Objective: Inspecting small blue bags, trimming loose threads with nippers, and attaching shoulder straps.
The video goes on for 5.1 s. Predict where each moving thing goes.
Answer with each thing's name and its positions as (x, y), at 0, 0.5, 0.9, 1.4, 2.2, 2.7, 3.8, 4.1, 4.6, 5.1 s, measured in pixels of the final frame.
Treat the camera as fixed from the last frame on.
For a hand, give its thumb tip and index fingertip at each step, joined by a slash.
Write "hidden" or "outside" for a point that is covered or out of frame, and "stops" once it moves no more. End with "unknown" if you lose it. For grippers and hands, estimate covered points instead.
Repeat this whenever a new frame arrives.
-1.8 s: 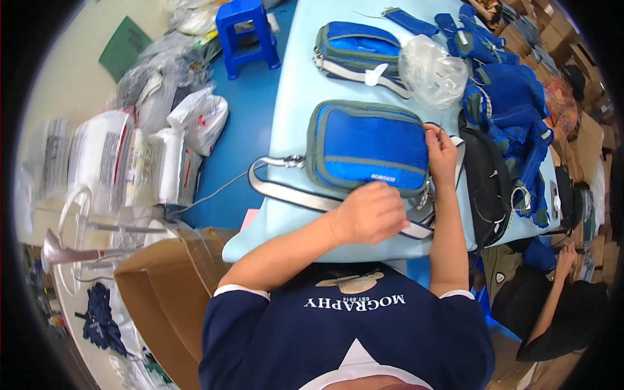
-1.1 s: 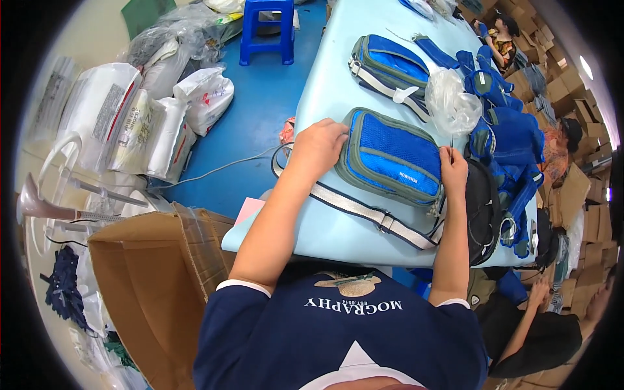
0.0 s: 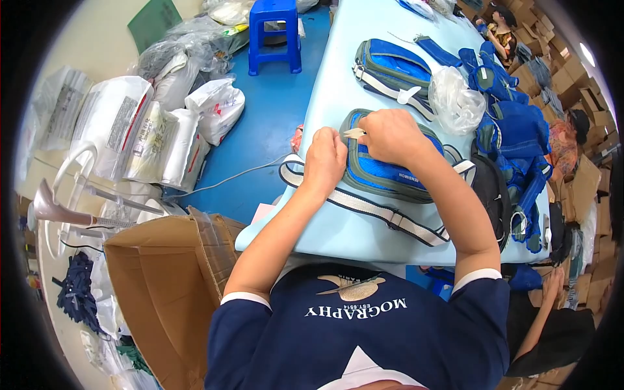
small blue bag with grey trim: (390, 162) (389, 163) (391, 162) (385, 157) (391, 156) (398, 151) (390, 122) (366, 112) (371, 113) (371, 113)
white shoulder strap with navy edges: (386, 214) (386, 214) (386, 214) (386, 214) (386, 214) (386, 214) (383, 217) (379, 217) (381, 224) (321, 268)
blue and green thread nippers: (359, 134) (353, 136) (354, 138) (384, 139) (443, 141) hidden (485, 188) stops
left hand: (340, 138)/(336, 137) (342, 139)/(338, 136) (340, 137)/(336, 134) (272, 144)/(270, 138) (245, 165)/(237, 167) (342, 156)/(338, 139) (337, 116)/(339, 109) (318, 112)/(308, 92) (406, 248)/(414, 231) (305, 284)/(322, 248)
right hand: (365, 140)/(372, 134) (368, 140)/(368, 132) (370, 137)/(367, 131) (379, 149)/(390, 136) (427, 139)/(433, 139) (460, 166)/(470, 159) (430, 168)/(437, 169) (449, 167)/(456, 163) (461, 175)/(461, 176) (456, 162)/(460, 162)

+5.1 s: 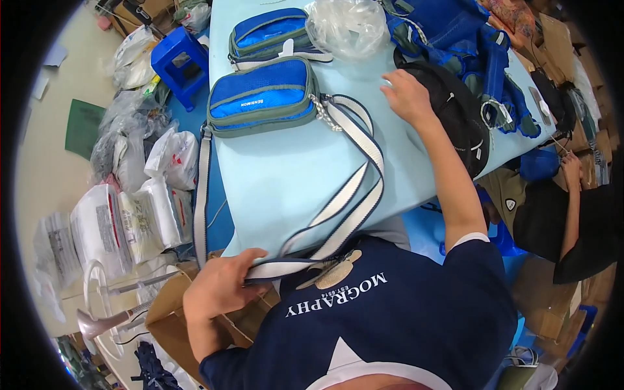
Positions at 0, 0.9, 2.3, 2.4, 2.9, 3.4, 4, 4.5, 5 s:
small blue bag with grey trim: (262, 97) (285, 91) (282, 95) (282, 95) (282, 95) (282, 95) (282, 95) (303, 93) (293, 100)
white shoulder strap with navy edges: (293, 265) (274, 247) (274, 234) (275, 232) (278, 228) (276, 227) (279, 219) (279, 213) (286, 227)
left hand: (265, 293)/(264, 256) (261, 310)/(251, 299) (242, 302)/(232, 276) (241, 301)/(232, 275) (239, 299)/(230, 274) (238, 295)/(228, 272) (229, 277)/(221, 254) (249, 286)/(236, 271) (235, 303)/(235, 279)
right hand: (382, 87)/(389, 84) (320, 53)/(333, 50) (334, 164)/(325, 164) (334, 160)/(331, 160) (350, 130)/(349, 140) (342, 167)/(337, 160) (356, 110)/(361, 118) (386, 87)/(388, 99) (339, 163)/(328, 153)

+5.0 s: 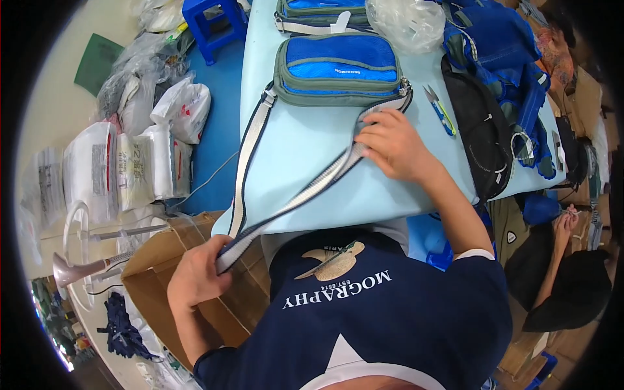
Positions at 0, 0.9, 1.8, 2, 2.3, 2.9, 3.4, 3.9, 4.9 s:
white shoulder strap with navy edges: (296, 202) (278, 204) (296, 180) (295, 181) (301, 179) (300, 172) (296, 172) (295, 168) (307, 168)
left hand: (228, 275)/(232, 248) (256, 220)/(262, 183) (296, 200)/(280, 165) (302, 198)/(285, 165) (309, 192)/(292, 164) (311, 186)/(291, 160) (311, 185)/(287, 161) (311, 186)/(287, 159) (313, 183)/(303, 169)
right hand: (371, 149)/(363, 136) (323, 198)/(303, 149) (336, 182)/(319, 152) (316, 185)/(306, 165) (318, 178)/(310, 162) (316, 171)/(316, 152) (313, 173)/(310, 165) (314, 172)/(313, 164) (321, 165)/(322, 160)

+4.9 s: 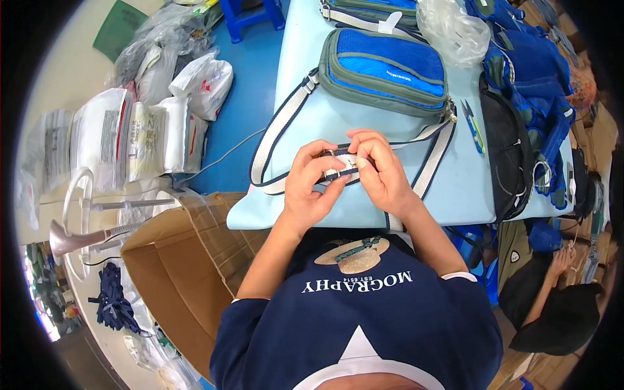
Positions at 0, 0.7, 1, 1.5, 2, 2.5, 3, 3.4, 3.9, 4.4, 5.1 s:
white shoulder strap with navy edges: (345, 164) (347, 159) (348, 161) (353, 160) (347, 167) (349, 166) (349, 165) (352, 163) (365, 160) (370, 164) (357, 150)
left hand: (348, 180)/(341, 164) (340, 173)/(342, 167) (345, 176)/(348, 170) (349, 178)/(345, 168) (355, 179)/(341, 157) (353, 175)/(343, 152) (352, 176)/(343, 154) (348, 173)/(349, 155) (345, 158)/(342, 157) (348, 168)/(358, 159) (331, 147)/(335, 151)
right hand: (361, 163)/(363, 159) (363, 164)/(361, 159) (360, 164)/(361, 162) (376, 152)/(377, 155) (369, 170)/(366, 154) (366, 164)/(368, 164) (371, 168)/(369, 153) (362, 166)/(367, 164) (438, 121)/(448, 111) (475, 134)/(481, 135) (457, 140)/(457, 131)

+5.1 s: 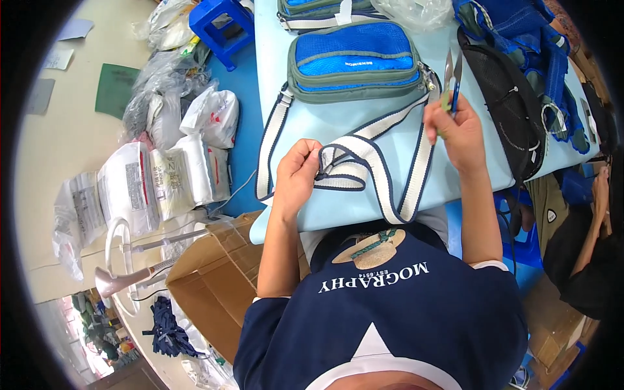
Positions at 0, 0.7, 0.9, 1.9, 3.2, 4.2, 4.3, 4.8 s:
white shoulder strap with navy edges: (345, 148) (347, 151) (350, 143) (355, 131) (353, 137) (350, 141) (352, 142) (352, 136)
blue and green thread nippers: (450, 90) (358, 105) (368, 107) (409, 106) (395, 123) (389, 133) (391, 133) (370, 157)
left hand: (319, 152)/(324, 154) (335, 165)/(337, 157) (336, 157)/(341, 151) (338, 142)/(347, 133) (308, 136)/(305, 123) (339, 155)/(340, 159) (351, 160)/(350, 158) (360, 160)/(357, 156)
right hand: (438, 109)/(436, 99) (352, 133)/(365, 127) (361, 111)/(369, 99) (402, 106)/(400, 123) (370, 149)/(366, 129) (367, 156)/(366, 138) (368, 156)/(367, 139) (371, 151)/(369, 142)

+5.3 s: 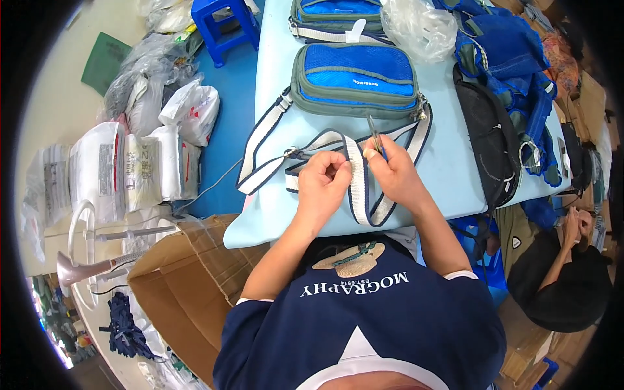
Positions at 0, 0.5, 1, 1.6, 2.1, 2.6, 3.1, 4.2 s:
blue and green thread nippers: (377, 142) (384, 160) (373, 167) (375, 169) (377, 171) (392, 158) (369, 162) (395, 147)
left hand: (349, 164)/(347, 163) (344, 162)/(344, 160) (345, 165)/(346, 161) (348, 170)/(348, 170) (352, 174)/(352, 173) (350, 170)/(352, 169) (352, 172)/(352, 167) (350, 160)/(350, 151)
right hand: (368, 154)/(368, 153) (377, 175)/(385, 154) (376, 180)/(378, 161) (379, 183)/(376, 163) (381, 185)/(379, 167) (383, 170)/(383, 160) (363, 163)/(365, 158) (370, 160)/(369, 153)

